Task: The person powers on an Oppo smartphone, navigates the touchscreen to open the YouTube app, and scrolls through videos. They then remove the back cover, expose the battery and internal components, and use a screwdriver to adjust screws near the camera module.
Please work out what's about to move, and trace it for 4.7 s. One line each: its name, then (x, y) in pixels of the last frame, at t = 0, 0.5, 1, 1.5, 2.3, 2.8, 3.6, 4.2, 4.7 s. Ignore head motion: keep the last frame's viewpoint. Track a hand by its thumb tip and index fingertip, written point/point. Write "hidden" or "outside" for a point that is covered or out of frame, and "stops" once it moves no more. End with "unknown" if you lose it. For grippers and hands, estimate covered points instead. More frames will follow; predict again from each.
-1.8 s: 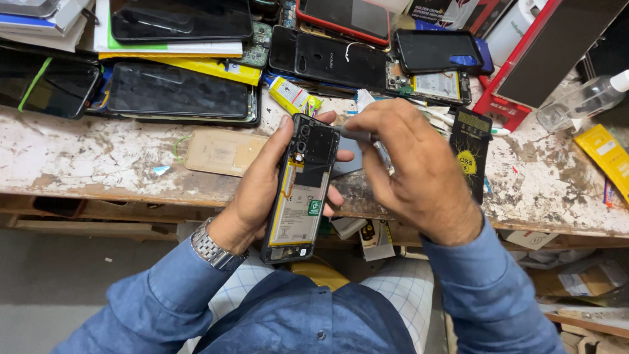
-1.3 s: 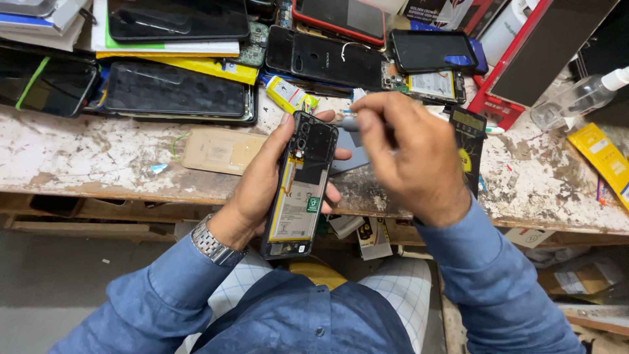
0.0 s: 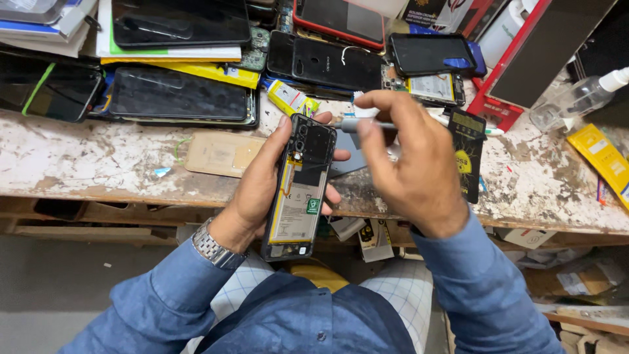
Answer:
silver precision screwdriver: (368, 126) (367, 127) (381, 148) (369, 133) (358, 135) (355, 127) (360, 126) (368, 136) (365, 136)
left hand: (279, 119)/(330, 113) (281, 119)/(331, 113) (282, 116)/(338, 134) (287, 118)/(339, 118) (291, 122)/(337, 118) (288, 120)/(336, 116) (289, 120)/(338, 117) (286, 122)/(337, 126) (284, 121)/(334, 118)
right hand: (363, 123)/(366, 99) (355, 130)/(356, 117) (371, 152)/(365, 138) (364, 141)/(367, 122) (351, 143)/(338, 127) (343, 132)/(338, 110) (355, 127)/(361, 94) (353, 140)/(344, 126) (354, 138)/(344, 124)

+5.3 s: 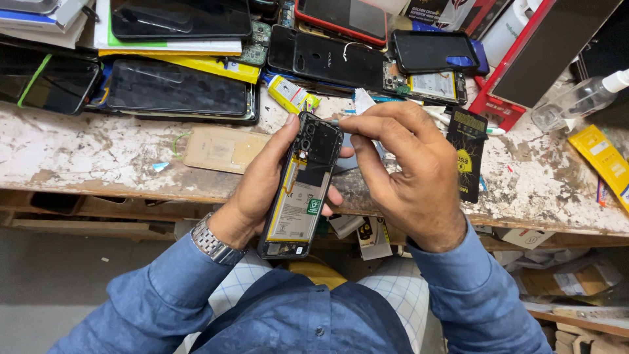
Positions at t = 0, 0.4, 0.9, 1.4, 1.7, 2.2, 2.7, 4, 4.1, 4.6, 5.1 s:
silver precision screwdriver: (370, 135) (370, 135) (360, 143) (355, 147) (352, 140) (354, 134) (357, 131) (386, 148) (377, 155) (451, 118) (347, 135)
left hand: (287, 119)/(340, 132) (287, 118)/(339, 133) (286, 117)/(336, 115) (287, 118)/(337, 116) (279, 116)/(336, 114) (277, 113)/(336, 114) (279, 115)/(338, 119) (280, 114)/(337, 131) (281, 113)/(340, 136) (284, 115)/(342, 133) (296, 120)/(340, 151)
right hand: (358, 139)/(347, 124) (358, 138)/(348, 123) (349, 148)/(342, 129) (333, 153)/(340, 128) (330, 159)/(334, 118) (346, 147)/(340, 114) (345, 142)/(347, 105) (375, 145)/(369, 134) (362, 155)/(357, 142) (489, 103)/(461, 108) (326, 131)/(335, 101)

